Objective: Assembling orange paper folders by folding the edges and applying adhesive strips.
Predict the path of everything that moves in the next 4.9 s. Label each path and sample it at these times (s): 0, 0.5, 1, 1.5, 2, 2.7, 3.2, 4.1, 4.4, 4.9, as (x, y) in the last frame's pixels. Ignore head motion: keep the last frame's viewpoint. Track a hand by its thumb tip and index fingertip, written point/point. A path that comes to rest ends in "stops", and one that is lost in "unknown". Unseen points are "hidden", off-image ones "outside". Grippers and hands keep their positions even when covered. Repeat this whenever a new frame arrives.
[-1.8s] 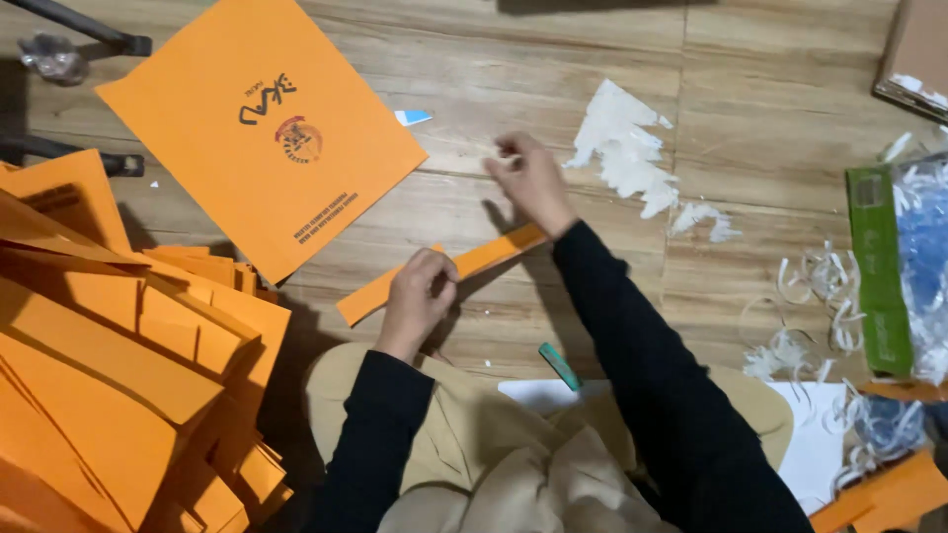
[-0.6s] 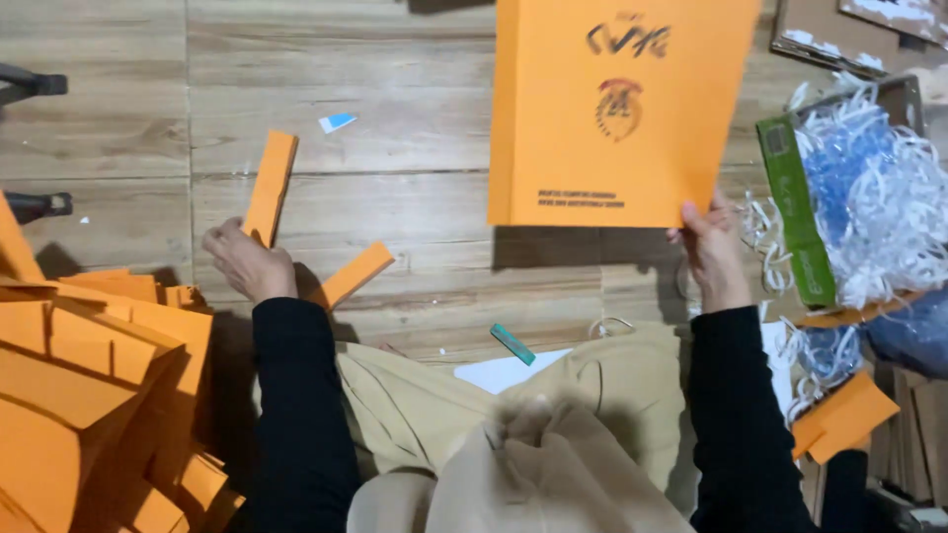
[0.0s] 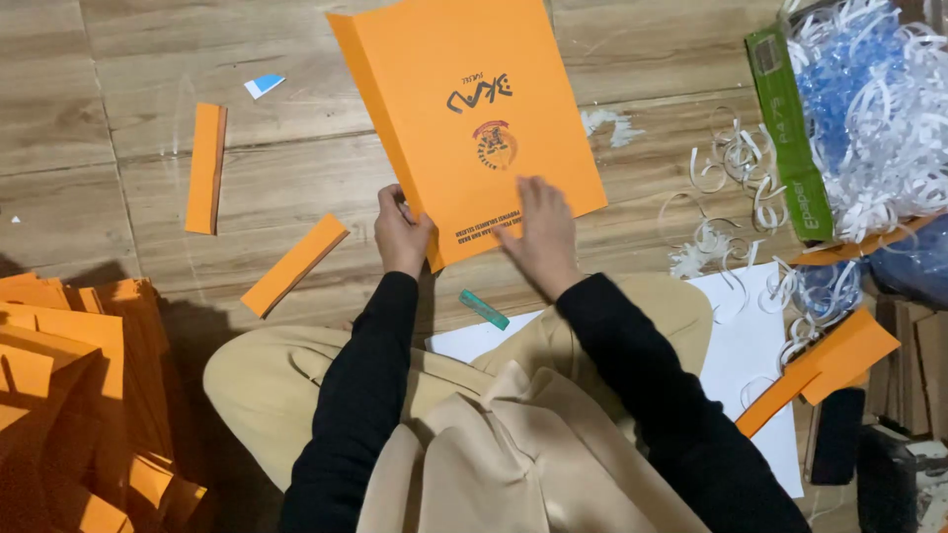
orange printed paper folder: (471, 118) (461, 121) (548, 100) (556, 75) (547, 49) (531, 129) stops
folded orange paper strip: (295, 265) (295, 265) (295, 265) (295, 265) (295, 265) (295, 265) (295, 265) (422, 248) (455, 248) (496, 229)
left hand: (420, 216)/(400, 192) (415, 221)/(395, 189) (428, 221)/(398, 164) (430, 169)/(402, 123) (398, 67)/(359, 26) (480, 294)/(443, 258) (414, 271)/(397, 236) (377, 244)/(379, 249) (430, 244)/(425, 239) (423, 241)/(410, 192)
right hand: (495, 227)/(518, 179) (440, 244)/(443, 195) (659, 166)/(668, 117) (465, 208)/(462, 165) (464, 205)/(460, 162) (387, 215)/(377, 187) (326, 232)/(335, 223) (462, 292)/(451, 261) (463, 259)/(461, 219) (485, 237)/(501, 233)

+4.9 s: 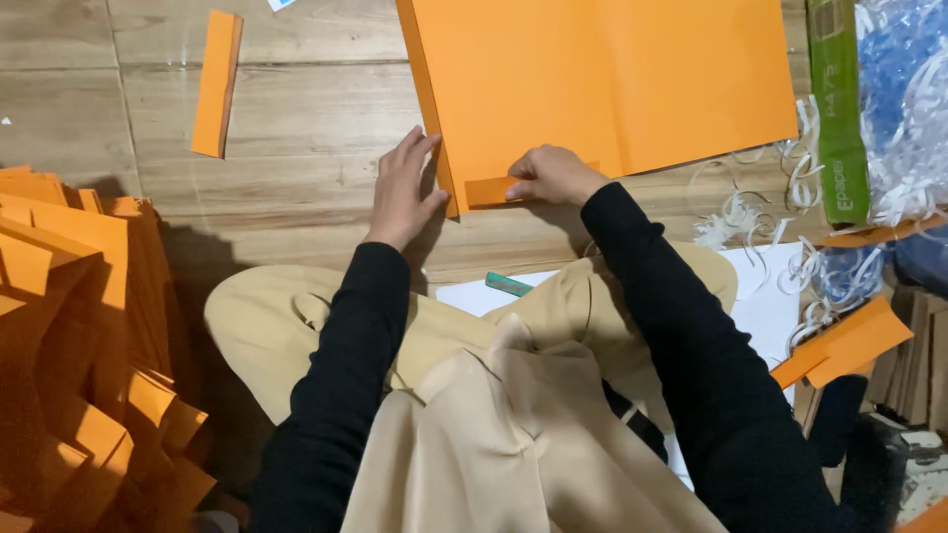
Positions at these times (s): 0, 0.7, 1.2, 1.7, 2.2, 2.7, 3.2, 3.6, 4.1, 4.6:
left hand: (445, 191)/(437, 136) (456, 203)/(441, 142) (456, 202)/(441, 143) (456, 202)/(442, 143) (454, 202)/(442, 143) (431, 164)/(437, 141) (428, 178)/(434, 140) (428, 179)/(432, 138) (452, 192)/(452, 198) (450, 193)/(448, 191)
right hand: (508, 195)/(525, 193) (495, 198)/(505, 194) (495, 196)/(503, 191) (493, 196)/(506, 191) (492, 196)/(510, 191) (493, 196)/(523, 172) (536, 189)/(555, 161) (534, 188)/(553, 167) (502, 206)/(502, 193) (538, 222)/(539, 191)

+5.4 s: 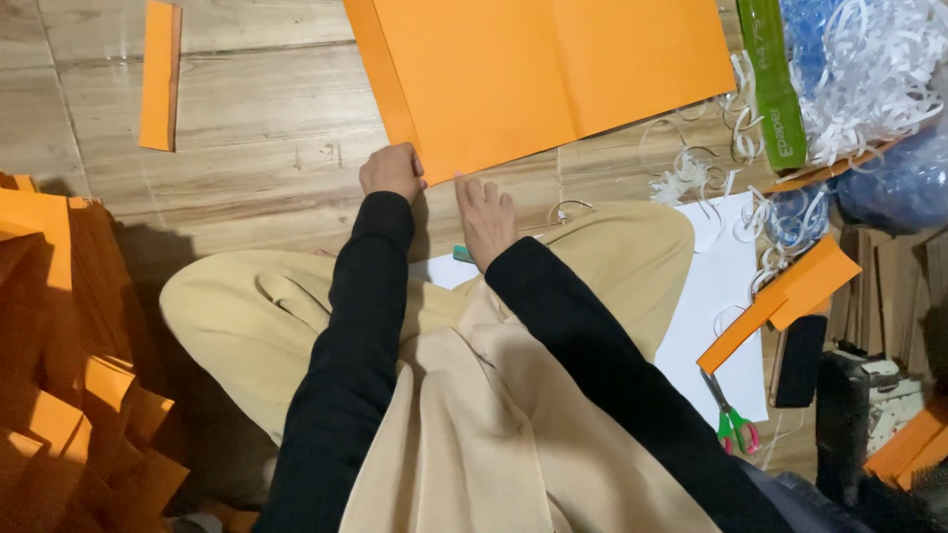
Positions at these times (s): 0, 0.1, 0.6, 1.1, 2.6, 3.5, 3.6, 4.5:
orange printed paper folder: (555, 33) (555, 33) (555, 33) (562, 18) hidden (330, 54) (334, 46) (372, 42)
folded orange paper strip: (160, 76) (160, 76) (160, 76) (160, 76) (159, 88) (357, 150) (369, 128) (477, 159)
left hand: (423, 181)/(416, 173) (423, 182)/(416, 173) (420, 183)/(414, 175) (422, 161)/(387, 137) (189, 119)/(186, 127) (358, 195)/(360, 142) (375, 175)/(377, 148) (497, 170)/(485, 166)
right hand: (470, 209)/(458, 176) (458, 216)/(443, 183) (504, 197)/(498, 170) (553, 167)/(554, 155) unknown

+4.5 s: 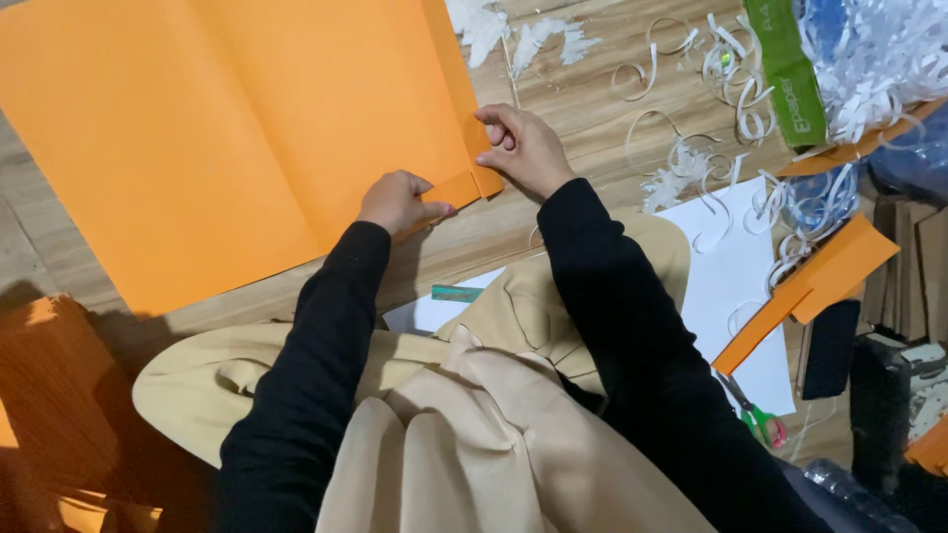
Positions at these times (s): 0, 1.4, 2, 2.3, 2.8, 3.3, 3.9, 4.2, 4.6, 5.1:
left hand: (449, 213)/(438, 207) (452, 211)/(430, 205) (448, 211)/(434, 202) (449, 208)/(431, 195) (457, 207)/(429, 189) (445, 192)/(433, 184) (389, 235)/(359, 205) (386, 236)/(359, 231) (385, 236)/(358, 222) (380, 233)/(358, 213)
right hand: (476, 163)/(478, 119) (471, 187)/(473, 123) (467, 193)/(473, 123) (464, 196)/(473, 123) (461, 201)/(472, 123) (462, 198)/(473, 123) (463, 199)/(476, 123) stops

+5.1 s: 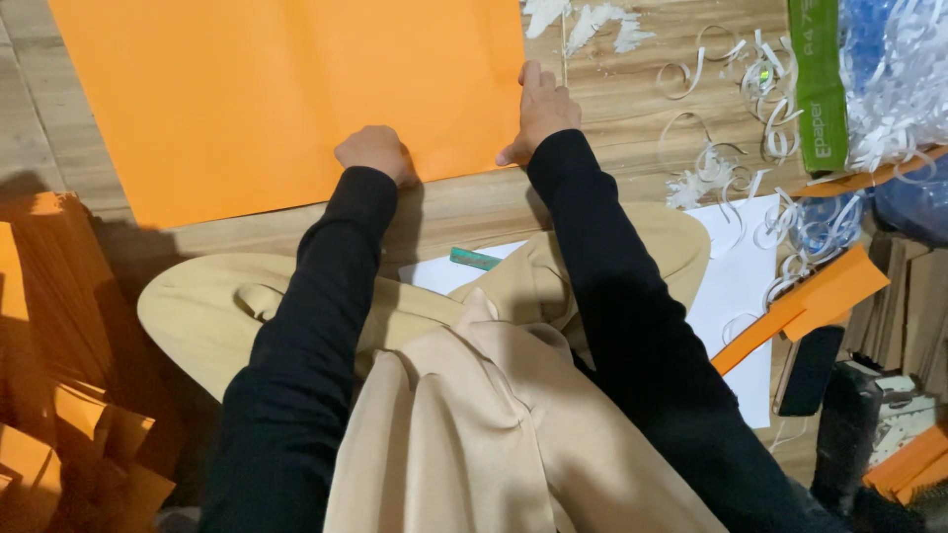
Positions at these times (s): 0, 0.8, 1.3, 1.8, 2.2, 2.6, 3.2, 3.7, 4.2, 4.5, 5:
orange printed paper folder: (299, 67) (299, 67) (299, 67) (299, 67) (318, 39) (391, 34) (383, 39) stops
left hand: (412, 182)/(392, 159) (456, 197)/(461, 174) (409, 203)/(405, 195) (385, 208)/(352, 196) (280, 178)/(280, 191) (417, 190)/(420, 143) (406, 150)/(368, 107) (418, 147)/(388, 96) (393, 144)/(329, 95) (399, 144)/(339, 93) (486, 173)/(483, 126)
right hand: (497, 163)/(524, 89) (478, 170)/(481, 146) (493, 200)/(494, 171) (506, 202)/(508, 172) (517, 169)/(518, 140) (518, 170)/(505, 148) (482, 178)/(498, 131) (453, 166)/(487, 112) (507, 141)/(503, 125) (506, 151)/(512, 147) (504, 154)/(513, 148)

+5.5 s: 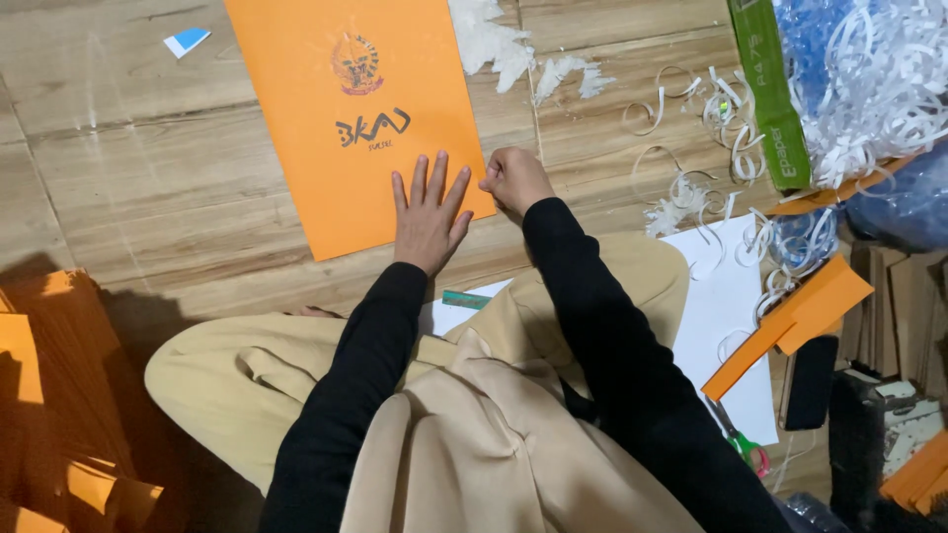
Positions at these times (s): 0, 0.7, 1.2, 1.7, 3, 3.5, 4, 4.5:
small green stapler-like tool: (467, 299) (461, 297) (464, 94) (432, 42) outside outside outside outside
left hand: (471, 211)/(471, 170) (475, 198)/(482, 153) (475, 198)/(480, 153) (472, 197)/(474, 158) (480, 202)/(483, 154) stops
right hand: (481, 189)/(489, 187) (472, 294)/(476, 278) (465, 119)/(483, 108) (437, 64)/(447, 40) (445, 15)/(470, 22) (455, 14)/(470, 15) (436, 0)/(450, 3) (445, 9)/(466, 17)

